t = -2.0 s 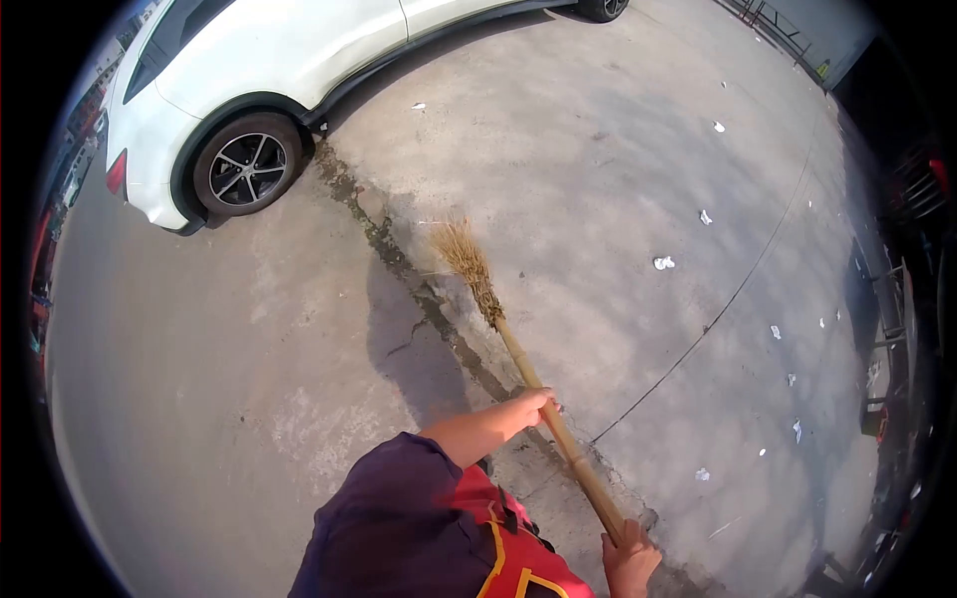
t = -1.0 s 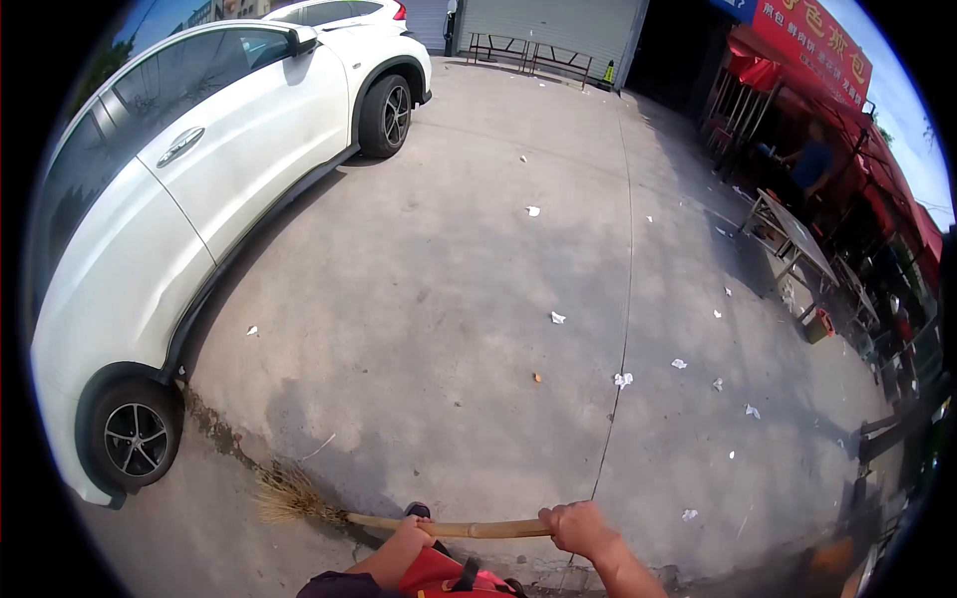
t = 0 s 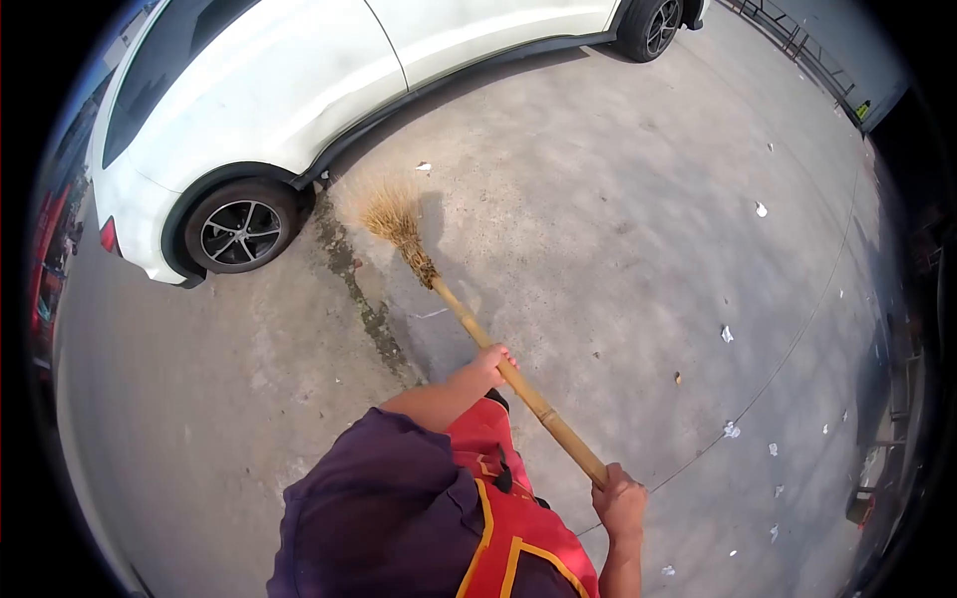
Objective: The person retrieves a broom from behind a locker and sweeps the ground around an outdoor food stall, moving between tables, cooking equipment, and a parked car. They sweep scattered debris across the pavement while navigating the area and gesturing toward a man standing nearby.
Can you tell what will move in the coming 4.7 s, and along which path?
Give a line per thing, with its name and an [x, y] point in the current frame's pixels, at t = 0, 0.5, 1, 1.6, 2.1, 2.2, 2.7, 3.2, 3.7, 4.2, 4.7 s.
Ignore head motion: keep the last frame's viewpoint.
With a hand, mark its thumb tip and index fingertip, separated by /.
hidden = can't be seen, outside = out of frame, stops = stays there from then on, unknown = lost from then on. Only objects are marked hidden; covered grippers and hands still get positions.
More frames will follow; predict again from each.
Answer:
straw broom with bamboo handle: [476, 332] [475, 194] [607, 241] [366, 221] [314, 172] [322, 172] [394, 258] [372, 224] [585, 235] [420, 351] [357, 453]
left hand: [507, 349]/[505, 352] [497, 223]/[496, 227] [616, 318]/[610, 320] [394, 241]/[394, 245] [328, 188]/[329, 192] [339, 194]/[340, 200] [372, 319]/[370, 322] [403, 240]/[401, 248] [589, 278]/[582, 280] [446, 364]/[444, 365] [397, 435]/[395, 437]
right hand: [603, 483]/[611, 480] [539, 279]/[553, 262] [557, 452]/[574, 446] [428, 305]/[434, 293] [313, 206]/[323, 195] [311, 211]/[325, 200] [269, 396]/[290, 399] [339, 343]/[357, 335] [445, 390]/[480, 393] [490, 523]/[499, 517] [445, 580]/[447, 575]

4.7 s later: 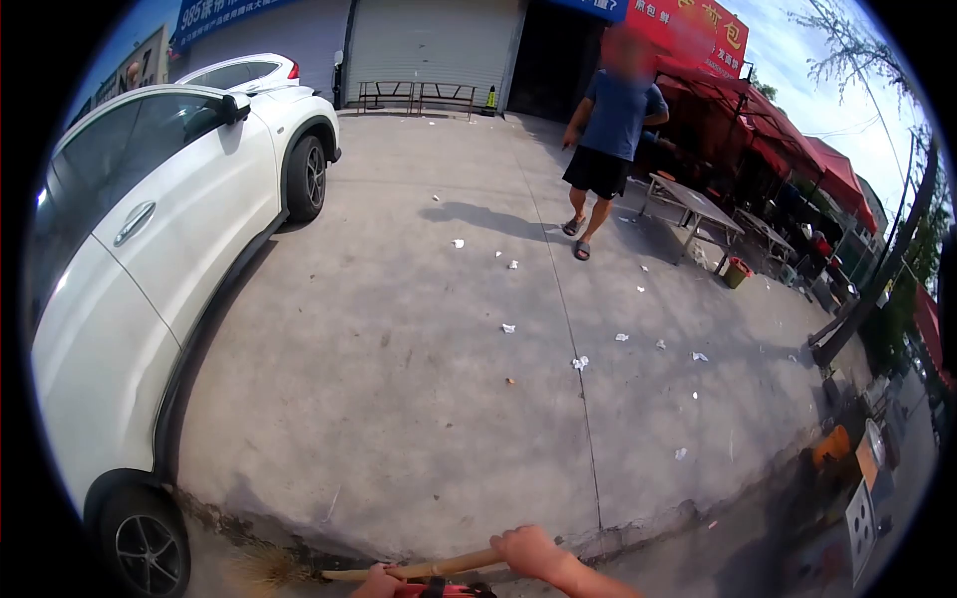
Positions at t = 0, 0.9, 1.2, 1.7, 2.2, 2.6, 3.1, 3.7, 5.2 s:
straw broom with bamboo handle: [374, 574] [345, 565] [428, 544] [616, 466] [653, 460] [682, 476] [633, 484] [653, 475] [653, 479]
left hand: [389, 562]/[390, 563] [372, 558]/[379, 562] [452, 539]/[461, 544] [622, 473]/[622, 479] [622, 473]/[621, 478] [626, 466]/[627, 470] [628, 472]/[629, 472] [625, 466]/[624, 469] [622, 473]/[620, 478]
right hand: [509, 552]/[505, 548] outside/[453, 589] [582, 560]/[574, 545] [747, 495]/[750, 488] [756, 481]/[765, 478] [774, 474]/[790, 447] unknown

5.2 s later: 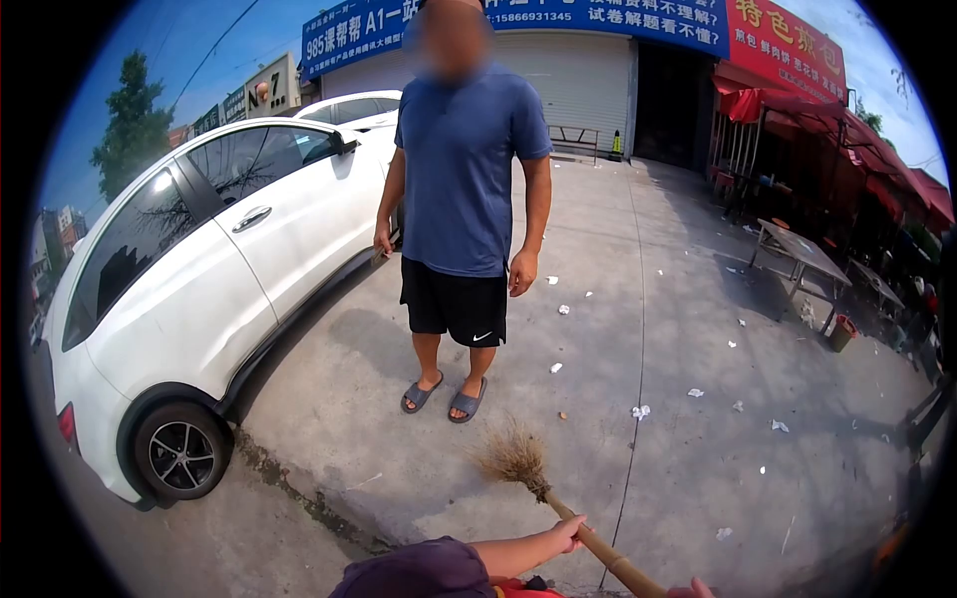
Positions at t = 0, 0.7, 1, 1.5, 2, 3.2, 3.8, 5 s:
straw broom with bamboo handle: [568, 519] [566, 526] [575, 527] [581, 534] [615, 551] [560, 527] [567, 530] [578, 529]
right hand: outside/[708, 585] outside outside outside outside [679, 573]/[678, 553] [688, 573]/[699, 542] [740, 587]/[736, 574]

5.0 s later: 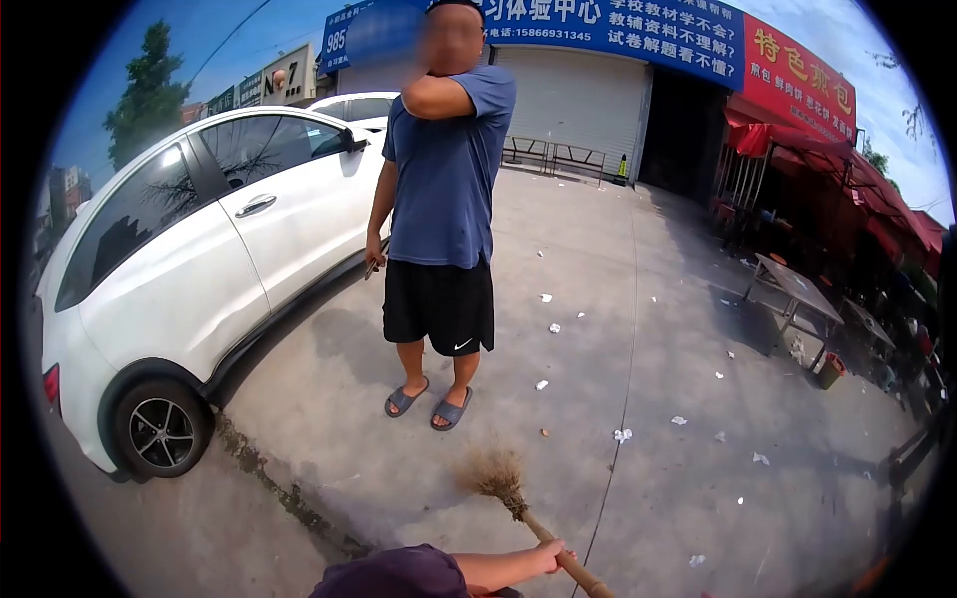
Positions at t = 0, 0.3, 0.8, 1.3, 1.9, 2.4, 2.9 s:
straw broom with bamboo handle: [550, 543] [568, 553] [573, 578] [571, 578] [586, 588] [551, 545] [539, 547]

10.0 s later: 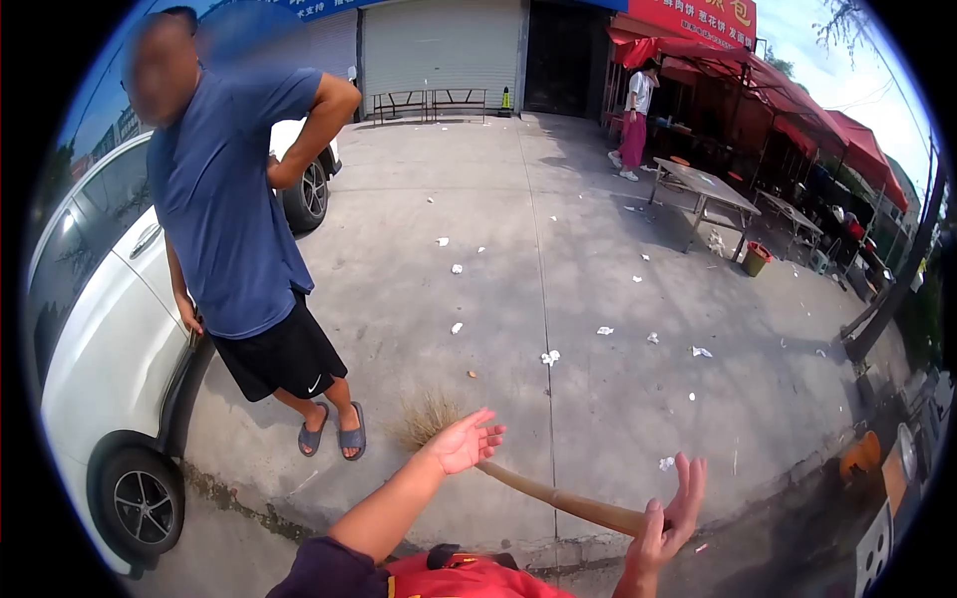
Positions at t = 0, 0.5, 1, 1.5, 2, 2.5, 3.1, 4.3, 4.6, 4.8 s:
straw broom with bamboo handle: [516, 481] [519, 475] [483, 471] [495, 470] [503, 468] [452, 476] [435, 483] [509, 499] [525, 510] [531, 514]
left hand: [483, 406]/[501, 410] [535, 492]/[538, 478] [515, 514]/[516, 501] [513, 520]/[511, 508] [523, 524]/[521, 512] [516, 525]/[516, 515] [510, 530]/[508, 523] [520, 486]/[528, 495] [529, 496]/[530, 503] [531, 501]/[530, 507]
right hand: [660, 503]/[699, 462] [657, 505]/[686, 464] [636, 500]/[651, 476] [634, 498]/[635, 469] [642, 499]/[640, 473] [630, 500]/[626, 476] [620, 503]/[619, 481] [625, 551]/[616, 533] [632, 569]/[637, 553] [631, 573]/[633, 555]

